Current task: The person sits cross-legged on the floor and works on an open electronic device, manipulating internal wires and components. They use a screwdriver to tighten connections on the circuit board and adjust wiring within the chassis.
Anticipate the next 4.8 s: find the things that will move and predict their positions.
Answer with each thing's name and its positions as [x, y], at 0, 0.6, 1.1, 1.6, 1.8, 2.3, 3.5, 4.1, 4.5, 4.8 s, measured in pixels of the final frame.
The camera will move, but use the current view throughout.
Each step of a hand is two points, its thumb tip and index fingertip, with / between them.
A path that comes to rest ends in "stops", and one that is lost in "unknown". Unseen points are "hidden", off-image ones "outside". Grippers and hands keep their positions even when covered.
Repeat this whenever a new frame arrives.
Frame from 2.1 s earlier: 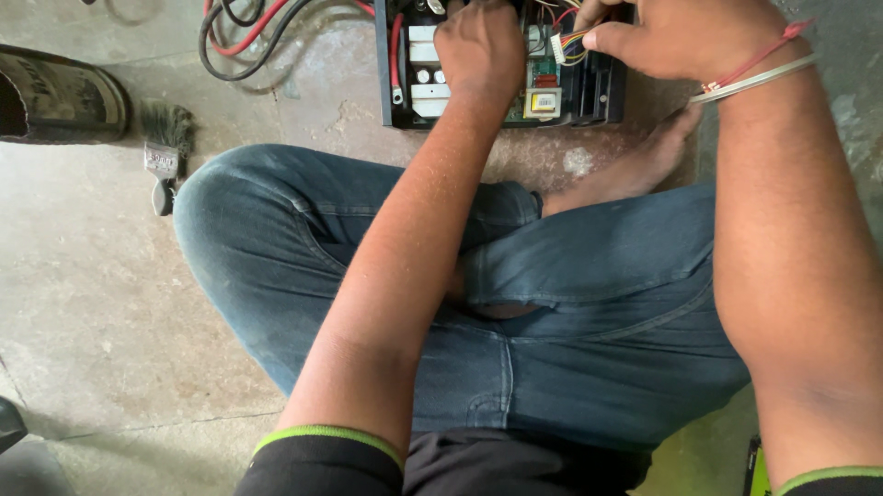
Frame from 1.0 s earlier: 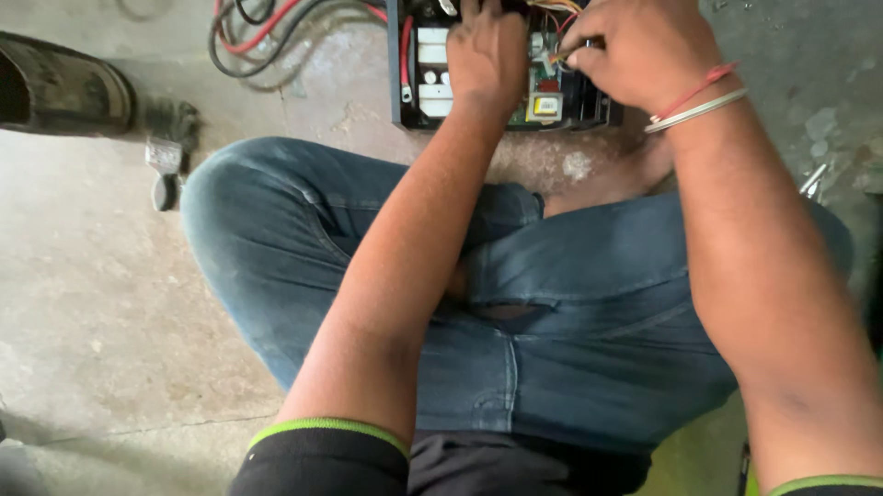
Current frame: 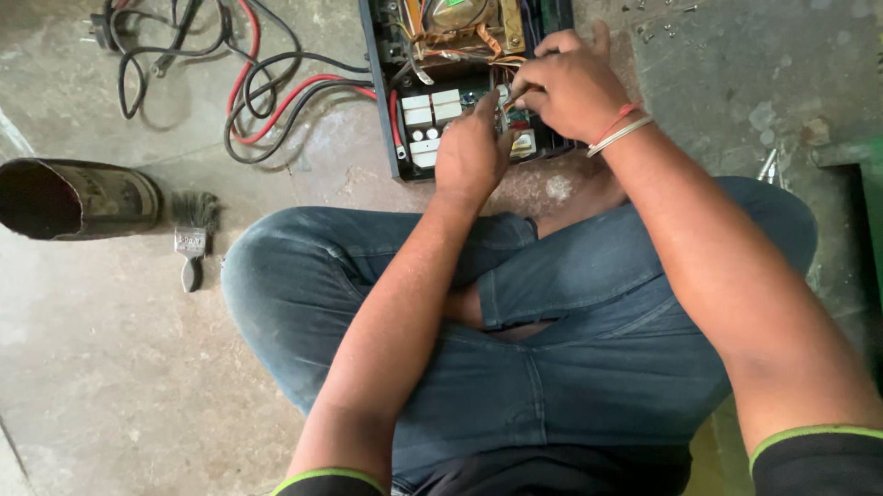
white connector with multicolored wires: [506, 101] [531, 98] [511, 112] [508, 103] [509, 102] [512, 108] [515, 114] [512, 106] [511, 106] hidden
left hand: [512, 134]/[498, 98] [508, 135]/[501, 110] [503, 136]/[506, 111] [487, 125]/[499, 110] [489, 122]/[501, 113] [488, 116]/[499, 103] [487, 114]/[499, 102] [489, 102]/[496, 98] [492, 104]/[494, 101] [498, 101]/[494, 107]
right hand: [520, 102]/[521, 98] [548, 84]/[540, 74] [529, 109]/[526, 109] [527, 100]/[529, 105] [526, 104]/[530, 108] [530, 108]/[537, 109] [535, 120]/[541, 118] [528, 124]/[531, 120] [525, 132]/[533, 122] [535, 122]/[537, 126]

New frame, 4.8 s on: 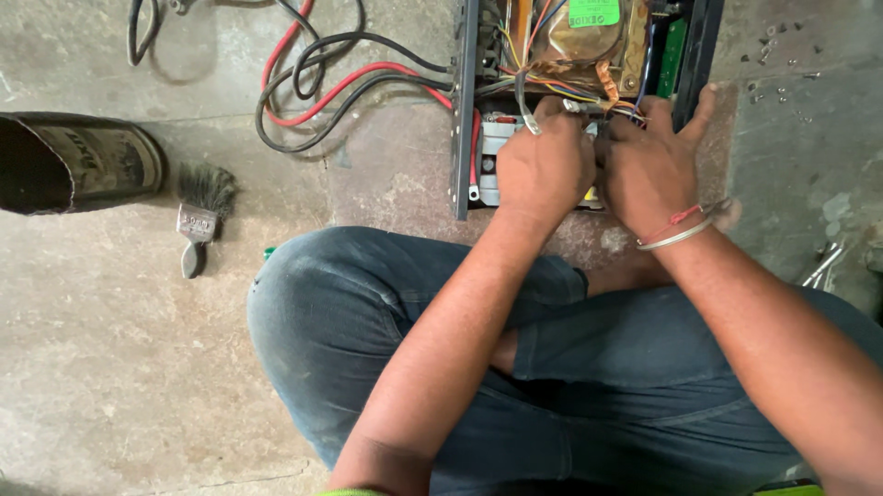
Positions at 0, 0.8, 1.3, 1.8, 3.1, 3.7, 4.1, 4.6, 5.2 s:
white connector with multicolored wires: hidden hidden hidden hidden hidden hidden [578, 154] [577, 148] [615, 159]
left hand: [583, 137]/[573, 140] [582, 132]/[573, 137] [572, 146]/[569, 140] [620, 303]/[613, 296] [653, 348]/[649, 336] [638, 331]/[630, 326] [602, 290]/[597, 289] [459, 74]/[466, 62] outside
right hand: [605, 160]/[605, 163] [604, 149]/[612, 155] [607, 157]/[611, 149] [597, 169]/[590, 164] [588, 159]/[583, 162] [582, 152]/[587, 158] [585, 163]/[589, 158] [611, 177]/[593, 137] [577, 208]/[569, 173]

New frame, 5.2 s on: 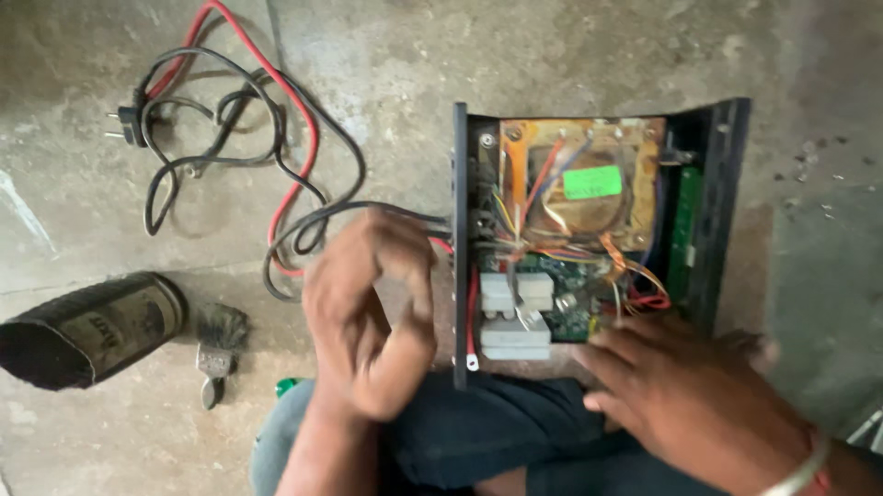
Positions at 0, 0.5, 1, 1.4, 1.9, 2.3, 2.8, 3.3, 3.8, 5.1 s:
left hand: [423, 309]/[412, 298] [354, 327]/[322, 321] [346, 300]/[309, 290] [344, 264]/[315, 269] [408, 255]/[387, 259] [358, 400]/[359, 398] [449, 414]/[443, 421] [468, 399]/[474, 399] [465, 358]/[460, 353] [494, 315]/[491, 296]
right hand: [594, 407]/[587, 355] [588, 432]/[580, 358] [584, 450]/[575, 375] [598, 479]/[598, 422] [807, 335]/[826, 328] [806, 321]/[811, 311] [794, 310]/[805, 302] outside outside outside

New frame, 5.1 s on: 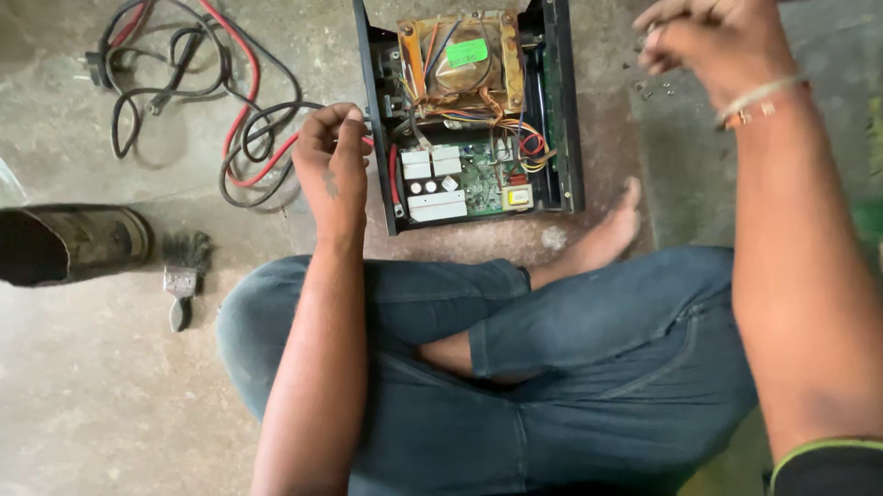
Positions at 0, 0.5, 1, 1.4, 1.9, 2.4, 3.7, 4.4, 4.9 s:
small metal screw: [648, 37] [468, 155] [453, 162] [449, 162] [456, 162] [458, 163] [400, 172] hidden hidden
left hand: [353, 114]/[355, 112] [351, 119]/[352, 113] [355, 117]/[355, 111] [352, 119]/[355, 111] [348, 119]/[352, 111] [354, 121]/[356, 113] [351, 119]/[354, 112] [413, 134]/[360, 104] [398, 140]/[336, 80]
right hand: [660, 43]/[649, 35] [469, 154]/[470, 145] [453, 162]/[453, 154] [450, 162]/[450, 156] [463, 161]/[458, 153] [465, 162]/[457, 156] [412, 180]/[403, 171] [473, 208]/[470, 197] [422, 176]/[421, 149]

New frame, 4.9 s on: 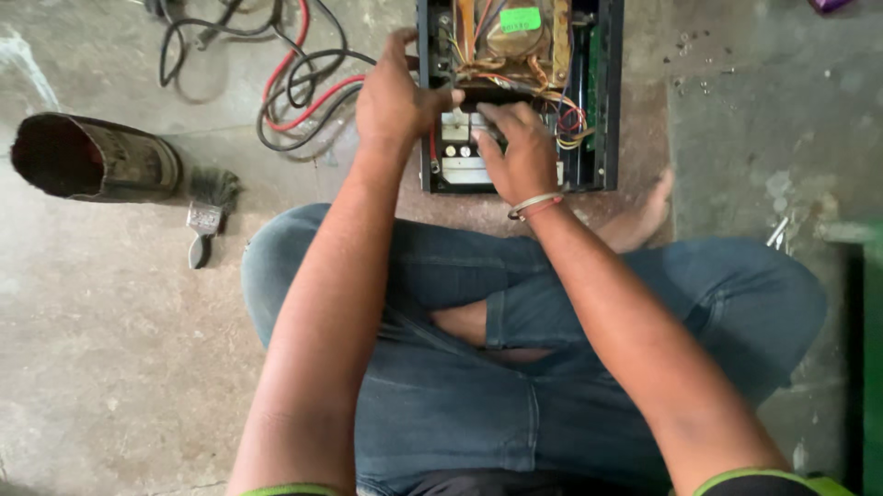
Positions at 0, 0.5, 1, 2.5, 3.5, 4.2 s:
left hand: [459, 99]/[409, 32] [464, 109]/[410, 56] [462, 108]/[415, 60] [463, 120]/[421, 79] [459, 113]/[421, 81] [447, 105]/[417, 72]
right hand: [478, 136]/[481, 110] [473, 140]/[473, 118] [462, 134]/[473, 121] [468, 130]/[476, 115] [468, 133]/[477, 120] [483, 160]/[484, 134]

